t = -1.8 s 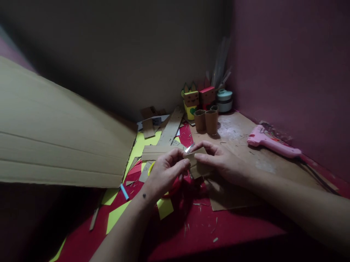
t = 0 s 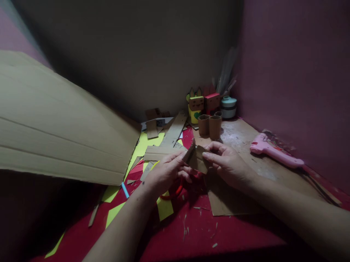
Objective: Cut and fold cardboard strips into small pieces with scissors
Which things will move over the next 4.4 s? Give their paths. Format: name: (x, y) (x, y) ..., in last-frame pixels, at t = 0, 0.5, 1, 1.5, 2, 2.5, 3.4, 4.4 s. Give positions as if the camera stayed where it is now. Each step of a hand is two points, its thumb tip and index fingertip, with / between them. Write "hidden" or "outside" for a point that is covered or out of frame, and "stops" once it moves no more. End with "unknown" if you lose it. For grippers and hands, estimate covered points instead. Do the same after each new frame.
small folded brown cardboard strip with black print: (197, 157) (199, 158) (197, 162) (196, 158) (195, 157) (199, 162) (203, 162) (199, 162)
left hand: (188, 155)/(196, 157) (193, 161)/(196, 153) (197, 163)/(197, 153) (193, 158)/(194, 158) (190, 156)/(193, 164) (196, 162)/(199, 155) (188, 170)/(203, 166) (200, 169)/(202, 150)
right hand: (202, 153)/(209, 155) (201, 159)/(207, 150) (200, 155)/(193, 156) (200, 155)/(195, 156) (200, 155)/(195, 157) (201, 156)/(198, 158) (206, 153)/(199, 152) (203, 164)/(193, 148)

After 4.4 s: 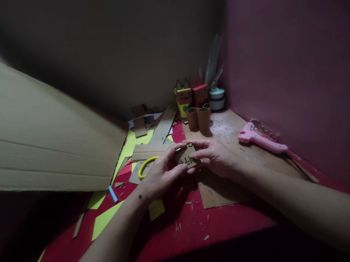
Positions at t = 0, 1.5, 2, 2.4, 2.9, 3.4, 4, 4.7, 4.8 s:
small folded brown cardboard strip with black print: (187, 157) (188, 158) (179, 154) (174, 153) (171, 151) (171, 152) (171, 155) (174, 155) (177, 159)
left hand: (188, 165)/(190, 145) (187, 171)/(190, 146) (178, 152)/(184, 150) (168, 146)/(176, 146) (165, 145)/(170, 140) (168, 146)/(171, 146) (160, 144)/(166, 148) (173, 152)/(176, 143) (174, 155)/(179, 145)
right hand: (191, 159)/(180, 143) (195, 155)/(179, 144) (188, 152)/(184, 145) (185, 162)/(186, 149) (183, 166)/(185, 156) (183, 165)/(185, 162) (183, 170)/(187, 171) (185, 172)/(188, 167) (185, 173)/(188, 167)

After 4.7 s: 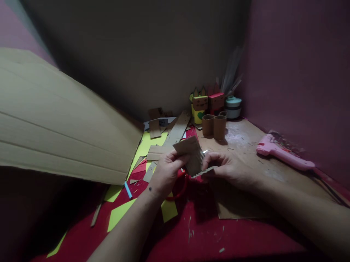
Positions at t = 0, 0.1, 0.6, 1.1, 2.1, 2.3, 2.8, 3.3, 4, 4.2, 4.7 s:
small folded brown cardboard strip with black print: (192, 158) (195, 162) (200, 162) (198, 161) (199, 163) (200, 162) (201, 162) (201, 162) (203, 162) (205, 158) (202, 159)
left hand: (191, 155)/(194, 147) (192, 159)/(197, 149) (186, 164)/(201, 151) (186, 163)/(200, 160) (192, 154)/(200, 151) (199, 162)/(202, 151) (197, 160)/(201, 153) (198, 161)/(202, 154) (201, 159)/(201, 156) (209, 168)/(208, 176) (212, 169)/(210, 177)
right hand: (203, 176)/(206, 171) (203, 177)/(206, 172) (204, 175)/(200, 168) (205, 170)/(207, 167) (203, 161)/(210, 156) (203, 161)/(205, 152) (202, 163)/(202, 161) (202, 162)/(207, 164) (204, 158)/(203, 159) (205, 154)/(207, 158) (205, 155)/(208, 159)

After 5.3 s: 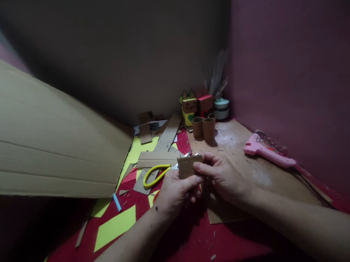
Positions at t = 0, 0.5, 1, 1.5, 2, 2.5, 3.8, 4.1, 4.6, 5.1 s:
small folded brown cardboard strip with black print: (189, 166) (192, 161) (193, 162) (193, 164) (191, 163) (196, 161) (193, 165) (195, 162) (191, 163) (190, 169)
left hand: (204, 176)/(199, 186) (193, 170)/(192, 182) (195, 172)/(194, 182) (204, 175)/(203, 181) (202, 173)/(202, 183) (191, 165)/(196, 175) (190, 171)/(182, 155) (190, 175)/(189, 167) (185, 174)/(185, 172) (185, 176)/(184, 172)
right hand: (193, 165)/(198, 167) (196, 160)/(194, 151) (196, 161)/(194, 153) (194, 160)/(194, 155) (193, 160)/(196, 155) (197, 157)/(198, 151) (200, 149)/(188, 149) (196, 153)/(192, 153) (202, 166)/(192, 150) (203, 169)/(190, 151)

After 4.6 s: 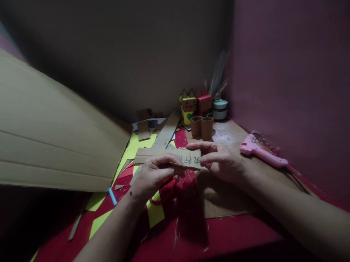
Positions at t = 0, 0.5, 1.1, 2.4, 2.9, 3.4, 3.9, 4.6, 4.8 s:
small folded brown cardboard strip with black print: (189, 159) (187, 164) (192, 155) (189, 165) stops
left hand: (182, 170)/(183, 167) (182, 171)/(181, 167) (183, 170)/(185, 169) (187, 162)/(186, 161) (185, 163)/(185, 160) (183, 163)/(183, 161) (185, 163)/(186, 162) (187, 165)/(184, 157) (187, 166)/(184, 155)
right hand: (199, 162)/(190, 146) (199, 164)/(188, 147) (195, 150)/(188, 150) (191, 162)/(182, 154) (195, 168)/(186, 165) (192, 164)/(192, 160) (199, 163)/(196, 162) (187, 159)/(180, 163) (187, 160)/(180, 163)

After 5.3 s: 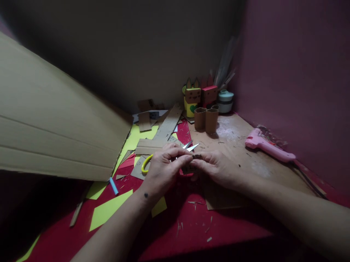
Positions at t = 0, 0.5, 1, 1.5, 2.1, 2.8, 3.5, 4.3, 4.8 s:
small folded brown cardboard strip with black print: (190, 162) (189, 163) (185, 173) (187, 174) (189, 184) (193, 167) (192, 158) (194, 152) (195, 151)
left hand: (191, 155)/(193, 159) (188, 154)/(191, 159) (187, 154)/(183, 158) (191, 156)/(188, 164) (194, 161)/(188, 173) (193, 158)/(184, 172) (191, 152)/(181, 168) (196, 167)/(197, 141) (184, 149)/(191, 142)
right hand: (189, 163)/(183, 167) (186, 169)/(187, 177) (189, 168)/(184, 186) (192, 171)/(190, 188) (189, 175)/(190, 195) (193, 165)/(189, 175) (198, 160)/(184, 153) (197, 163)/(184, 142) (194, 167)/(186, 139)

